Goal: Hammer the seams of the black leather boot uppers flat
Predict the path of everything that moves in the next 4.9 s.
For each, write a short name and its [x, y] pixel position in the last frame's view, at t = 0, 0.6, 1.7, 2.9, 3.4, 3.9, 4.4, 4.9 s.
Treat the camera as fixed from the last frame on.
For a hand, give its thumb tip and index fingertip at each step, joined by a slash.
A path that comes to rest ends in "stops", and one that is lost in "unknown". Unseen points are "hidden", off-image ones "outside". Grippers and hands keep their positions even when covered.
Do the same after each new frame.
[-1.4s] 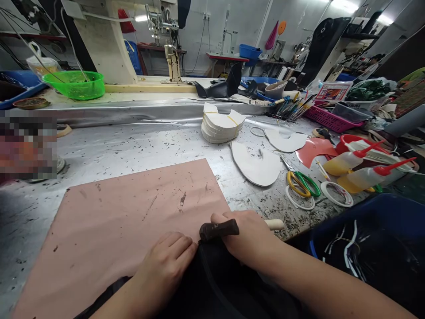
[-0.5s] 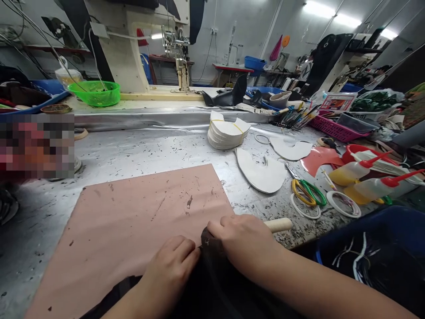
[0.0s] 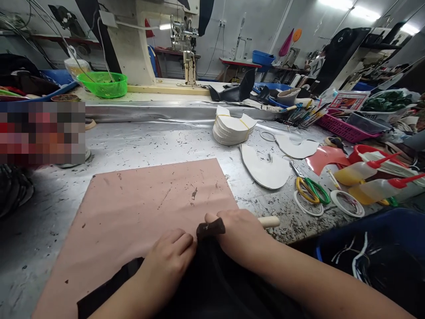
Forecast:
hammer with wooden handle: [227, 226] [219, 238] [183, 259] [166, 266] [165, 267] [160, 260] [153, 264] [143, 260]
black leather boot upper: [203, 284] [185, 297] outside outside outside outside outside outside
left hand: [190, 249]/[198, 252] [160, 267]/[168, 263] [118, 280]/[131, 288] [104, 299]/[123, 298] [102, 297]/[119, 301] [98, 302]/[114, 305] [85, 316]/outside outside
right hand: [220, 223]/[216, 229] [209, 240]/[207, 245] [174, 259]/[168, 270] [159, 262]/[153, 275] [153, 267]/[148, 279] [147, 265]/[139, 279] [141, 267]/[133, 280] [120, 276]/[117, 283]

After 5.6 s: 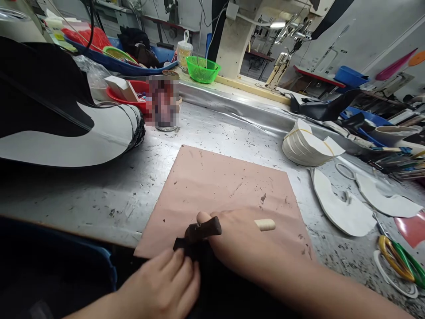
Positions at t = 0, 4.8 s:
hammer with wooden handle: [222, 228] [356, 262]
black leather boot upper: [219, 285] [223, 122]
left hand: [189, 284]/[202, 273] [286, 313]/[295, 268]
right hand: [213, 229]/[208, 236] [363, 276]/[344, 262]

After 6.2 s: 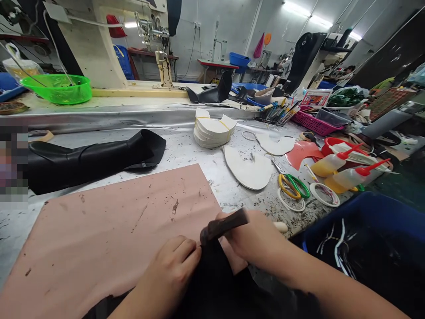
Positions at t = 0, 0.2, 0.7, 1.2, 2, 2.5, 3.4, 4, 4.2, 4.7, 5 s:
hammer with wooden handle: [236, 226] [232, 232] [233, 227] [228, 233] [217, 247] [206, 244] [164, 284] [158, 287] [159, 284] [154, 297] [151, 299]
black leather boot upper: [209, 289] [202, 295] [207, 296] [201, 304] [197, 318] outside outside outside outside outside outside
left hand: [195, 256]/[203, 259] [187, 252]/[192, 256] [190, 265]/[197, 264] [180, 266]/[190, 268] [169, 298]/[183, 280] [169, 318]/[185, 298] outside outside outside outside outside
right hand: [229, 230]/[226, 237] [227, 238]/[227, 243] [222, 231]/[220, 237] [218, 235]/[215, 240] [206, 241]/[204, 250] [199, 246]/[193, 255] [155, 291]/[156, 300] [150, 287]/[146, 302] [155, 289]/[147, 298] [142, 294]/[136, 314] [143, 296]/[135, 312]

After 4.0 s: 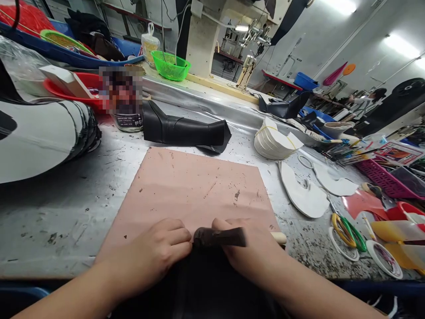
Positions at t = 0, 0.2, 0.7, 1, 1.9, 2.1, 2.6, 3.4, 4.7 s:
hammer with wooden handle: [234, 237] [233, 236] [234, 242] [228, 242] [236, 231] [225, 238] [229, 247] [219, 242] [207, 234]
black leather boot upper: [203, 286] [200, 288] [198, 290] [196, 293] [199, 290] [197, 291] [194, 294] [190, 294] [183, 303]
left hand: [184, 246]/[191, 259] [180, 242]/[189, 249] [179, 245]/[187, 252] [170, 243]/[177, 254] [166, 250]/[181, 254] [166, 252]/[180, 254] [164, 249]/[179, 251] [158, 248]/[172, 257] [145, 285]/[164, 277]
right hand: [226, 235]/[222, 243] [230, 238]/[220, 241] [223, 236]/[219, 246] [221, 238]/[214, 245] [225, 228]/[220, 239] [220, 236]/[215, 245] [221, 243]/[217, 255] [210, 240]/[205, 250] [193, 238]/[186, 247]

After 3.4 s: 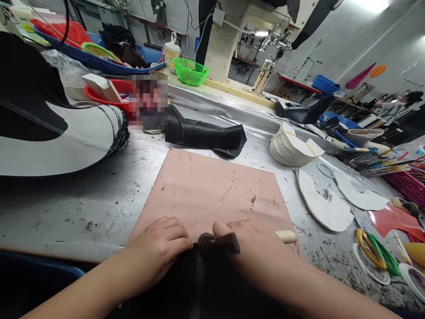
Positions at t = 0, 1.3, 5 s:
hammer with wooden handle: [236, 241] [224, 232] [342, 259]
white U-shaped lining piece: [325, 206] [325, 206] [320, 187]
left hand: [182, 240]/[193, 250] [173, 271]/[187, 267] unknown
right hand: [230, 238]/[226, 246] [214, 233]/[207, 242] [319, 204]/[325, 200]

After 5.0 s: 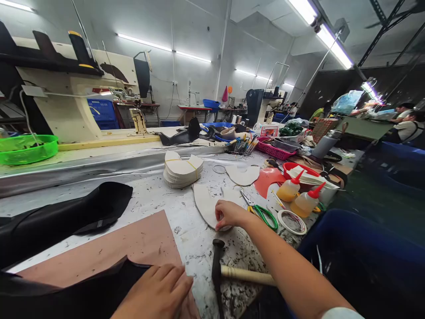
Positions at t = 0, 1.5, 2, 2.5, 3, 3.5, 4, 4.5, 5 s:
black leather boot upper: hidden [87, 313] [87, 313] [87, 313] [83, 294] [83, 290] [83, 288] [86, 288] [84, 296]
white U-shaped lining piece: [214, 207] [262, 165] outside hidden outside outside outside outside outside
right hand: [215, 228]/[218, 220] [261, 152]/[263, 152] outside outside outside outside outside outside outside

